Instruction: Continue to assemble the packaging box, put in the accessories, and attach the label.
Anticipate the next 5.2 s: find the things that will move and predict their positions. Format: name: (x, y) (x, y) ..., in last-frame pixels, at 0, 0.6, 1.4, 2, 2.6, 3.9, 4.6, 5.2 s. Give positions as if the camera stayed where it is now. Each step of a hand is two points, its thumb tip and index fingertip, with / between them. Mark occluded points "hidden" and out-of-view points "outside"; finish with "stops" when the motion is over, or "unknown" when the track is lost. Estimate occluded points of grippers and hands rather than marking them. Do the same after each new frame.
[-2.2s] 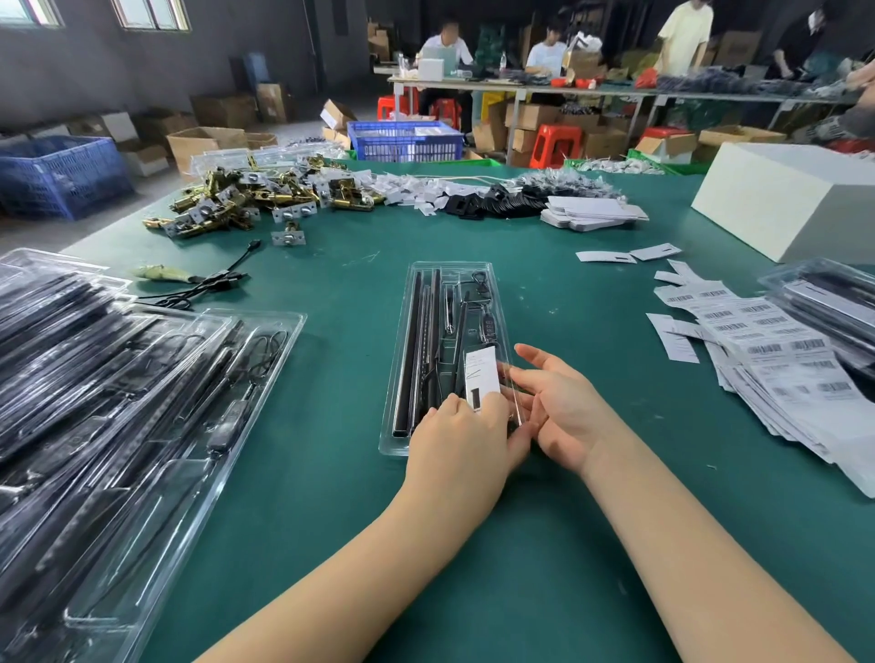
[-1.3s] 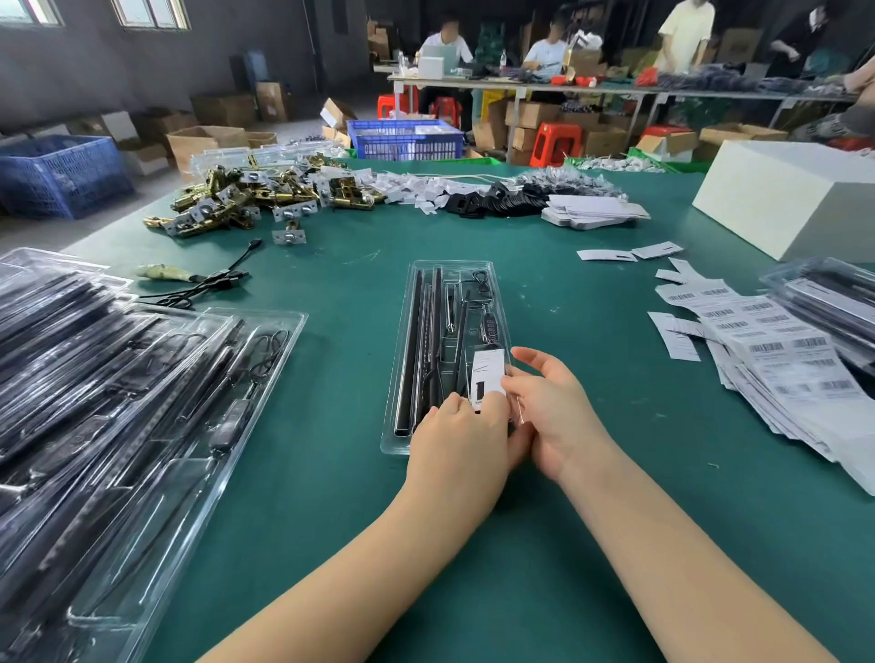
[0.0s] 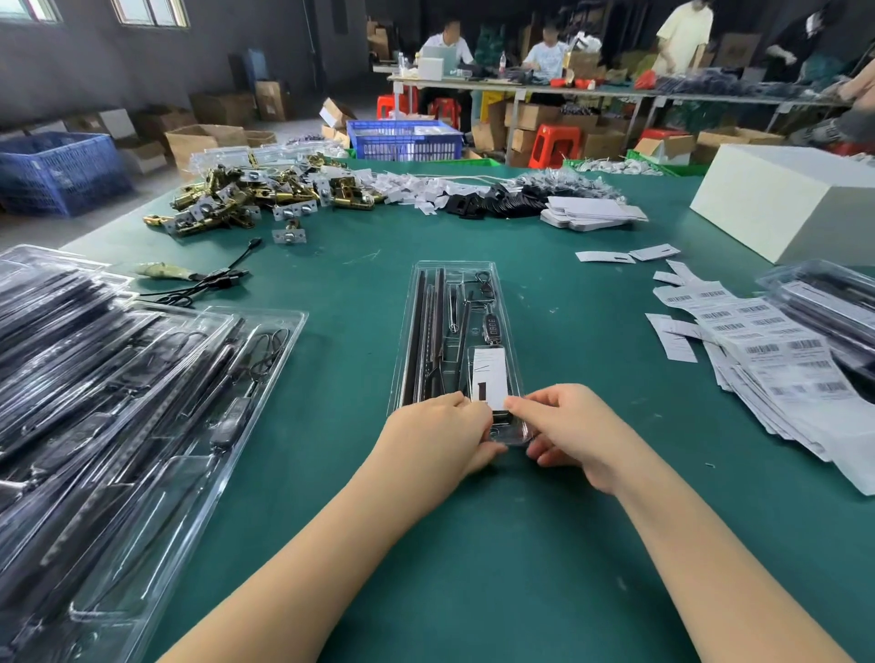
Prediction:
clear plastic blister pack with black lamp parts: (454, 349) (462, 342) (417, 302) (416, 309) (386, 299) (354, 280) (352, 277) (373, 272)
white product label card: (489, 377) (499, 372) (479, 346) (476, 348) (454, 332) (450, 317) (458, 317) (455, 325)
left hand: (510, 440)/(480, 420) (515, 442)/(491, 432) (455, 384)/(436, 354) (446, 383)/(438, 355) (431, 367)/(409, 342) (432, 353)/(401, 339) (445, 357)/(412, 339) (432, 360)/(404, 333)
right hand: (503, 398)/(511, 412) (510, 385)/(487, 392) (506, 372)/(484, 343) (500, 371)/(478, 352) (484, 396)/(476, 390) (489, 382)/(490, 369) (502, 385)/(514, 375) (478, 399)/(492, 391)

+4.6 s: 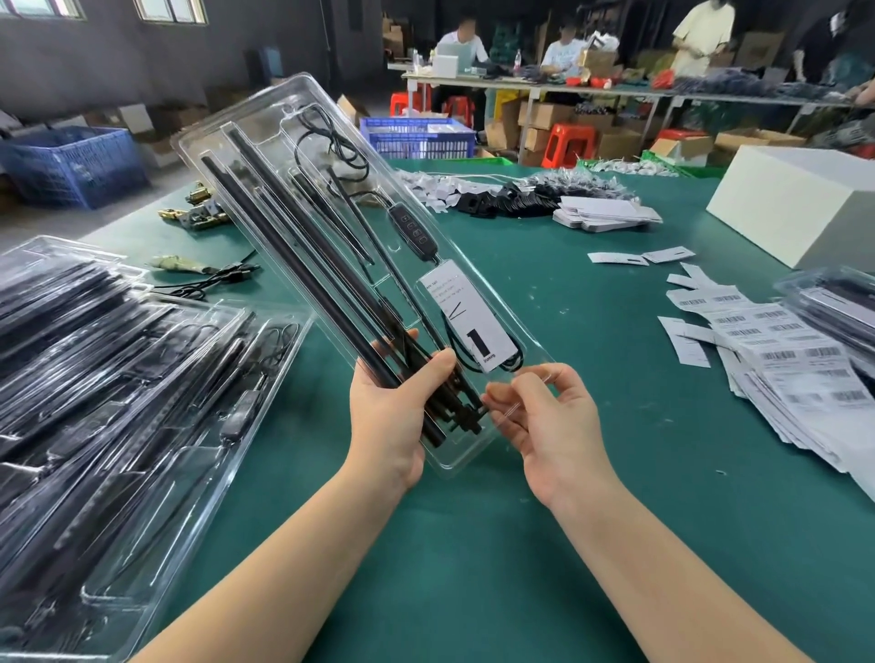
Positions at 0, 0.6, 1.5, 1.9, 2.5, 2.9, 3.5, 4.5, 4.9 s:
clear plastic blister pack with black lamp parts: (364, 273) (384, 269) (380, 309) (391, 325) (411, 322) (409, 321) (369, 296) stops
white product label card: (468, 316) (465, 324) (443, 323) (443, 326) (466, 340) (463, 338) (453, 322) stops
left hand: (454, 356)/(421, 336) (441, 359)/(413, 331) (425, 357)/(412, 343) (428, 357)/(422, 354) (448, 374)/(439, 364) (444, 373)/(436, 364) (437, 357)/(412, 343) (442, 356)/(413, 343) (449, 355)/(422, 341)
right hand: (510, 385)/(523, 376) (486, 398)/(501, 391) (486, 370)/(497, 341) (501, 380)/(496, 350) (495, 399)/(490, 368) (505, 390)/(484, 365) (490, 378)/(489, 380) (496, 383)/(497, 377) (507, 376)/(515, 368)

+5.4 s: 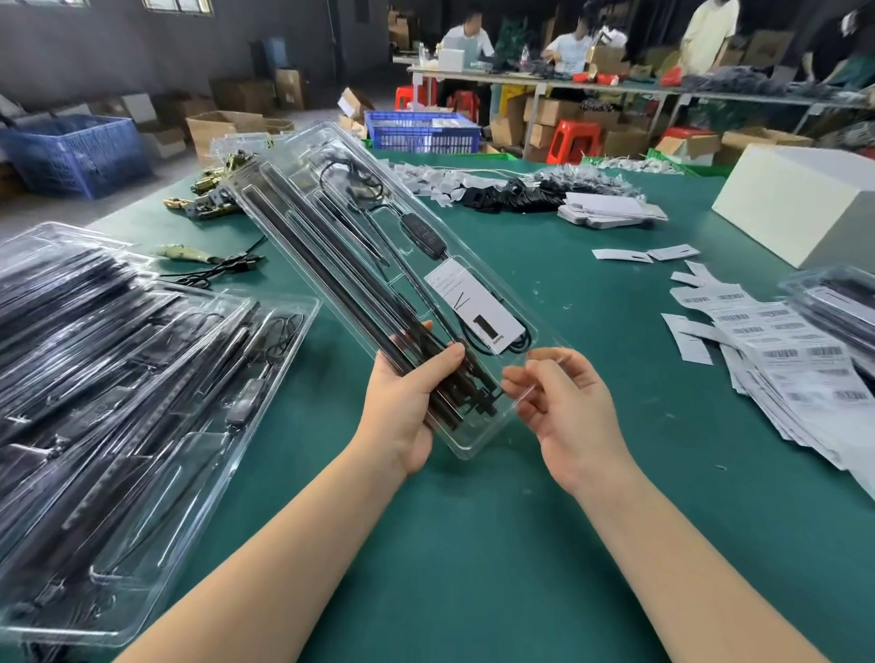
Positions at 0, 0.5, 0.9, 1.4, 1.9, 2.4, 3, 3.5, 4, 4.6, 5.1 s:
clear plastic blister pack with black lamp parts: (390, 284) (389, 289) (386, 286) (415, 327) (428, 345) (434, 342) (458, 332) (460, 331) (423, 333) (425, 338) (439, 341)
white product label card: (474, 306) (467, 310) (467, 317) (478, 338) (481, 346) (496, 344) (501, 366) (500, 370) (477, 359) (469, 348) (482, 358)
left hand: (466, 355)/(439, 328) (456, 353)/(432, 329) (453, 359)/(429, 333) (455, 364)/(457, 349) (455, 368)/(466, 367) (452, 363)/(471, 363) (446, 394)/(456, 373) (450, 381)/(447, 375) (453, 393)/(443, 371) (447, 386)/(442, 371) (454, 400)/(450, 379)
right hand: (524, 367)/(534, 358) (516, 366)/(518, 362) (491, 363)/(528, 313) (504, 405)/(484, 360) (502, 398)/(487, 372) (514, 376)/(505, 366) (530, 362)/(526, 345) (532, 362)/(525, 358) (513, 383)/(537, 411) (508, 387)/(507, 377) (478, 396)/(503, 400)

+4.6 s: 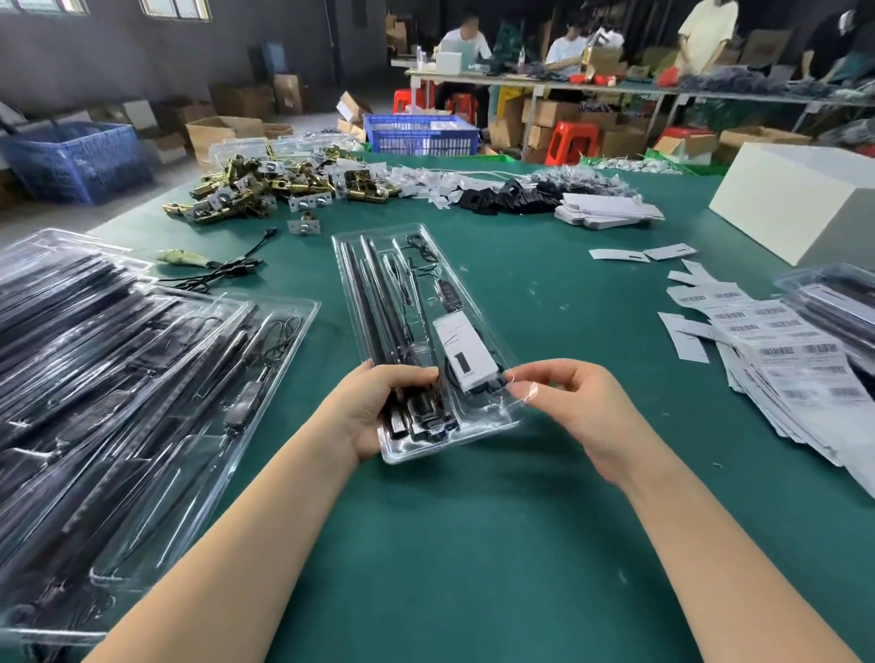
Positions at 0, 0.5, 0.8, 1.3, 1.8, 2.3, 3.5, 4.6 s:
clear plastic blister pack with black lamp parts: (421, 339) (434, 342) (437, 343) (439, 340) (435, 339) (410, 318) (411, 299) (400, 300)
white product label card: (465, 349) (478, 358) (481, 361) (481, 359) (478, 357) (457, 331) (465, 322) (457, 319)
left hand: (443, 387)/(439, 372) (450, 401)/(446, 380) (452, 402)/(447, 380) (450, 402)/(450, 381) (448, 400)/(443, 381) (435, 376)/(431, 357) (440, 370)/(429, 331) (437, 363)/(420, 329)
right hand: (504, 387)/(502, 377) (473, 396)/(498, 400) (470, 408)/(494, 404) (473, 413)/(491, 403) (479, 408)/(489, 400) (504, 362)/(499, 373) (508, 359)/(491, 367) (485, 381)/(498, 361)

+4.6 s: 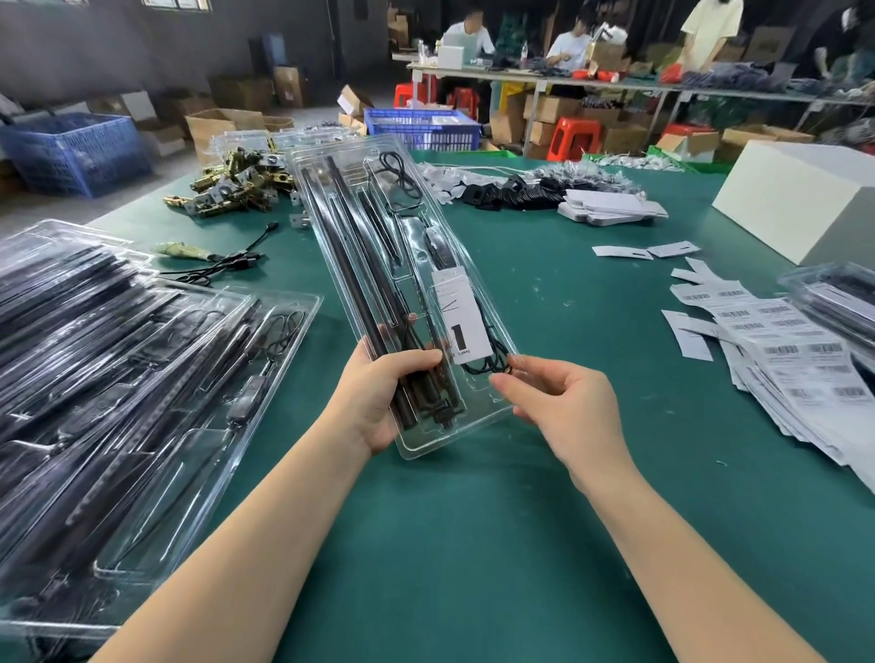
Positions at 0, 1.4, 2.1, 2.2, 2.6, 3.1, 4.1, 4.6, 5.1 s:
clear plastic blister pack with black lamp parts: (405, 295) (405, 300) (393, 280) (393, 272) (382, 272) (386, 277) (441, 319) stops
white product label card: (462, 314) (461, 316) (464, 303) (466, 301) (456, 296) (454, 303) (482, 345) (484, 347) (492, 361)
left hand: (442, 359)/(425, 325) (442, 360)/(430, 330) (450, 352)/(426, 323) (452, 354)/(429, 322) (443, 352)/(422, 321) (441, 354)/(416, 323) (459, 388)/(454, 355) stops
right hand: (490, 377)/(503, 357) (489, 386)/(486, 386) (497, 378)/(501, 371) (499, 378)/(505, 370) (498, 374)/(504, 366) (507, 363)/(520, 341) (501, 377)/(503, 377) (499, 383)/(508, 382) (503, 376)/(503, 377)

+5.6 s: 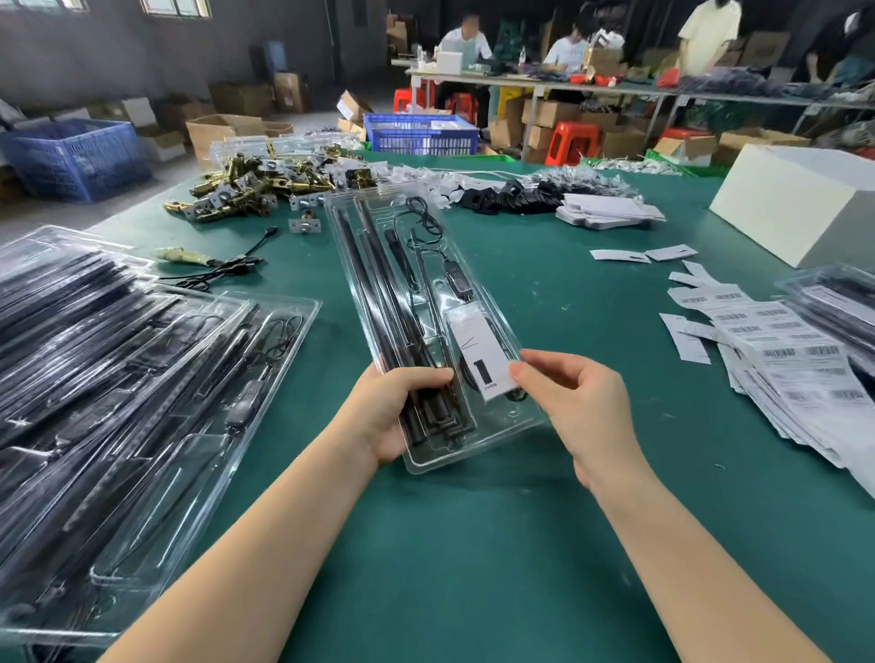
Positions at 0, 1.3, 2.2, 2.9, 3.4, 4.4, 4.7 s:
clear plastic blister pack with black lamp parts: (427, 328) (394, 302) (402, 306) (387, 292) (390, 297) (385, 285) (387, 282)
white product label card: (481, 351) (464, 333) (463, 326) (461, 323) (465, 321) (469, 319) (475, 314)
left hand: (451, 384)/(449, 363) (440, 367)/(423, 333) (439, 363)/(430, 344) (441, 359)/(420, 329) (449, 361)/(426, 337) (455, 361)/(430, 336) (458, 355)/(438, 329)
right hand: (513, 362)/(520, 350) (504, 382)/(502, 377) (507, 363)/(520, 350) (493, 381)/(496, 373) (499, 377)/(506, 369) (502, 372)/(511, 370) (516, 362)/(527, 361)

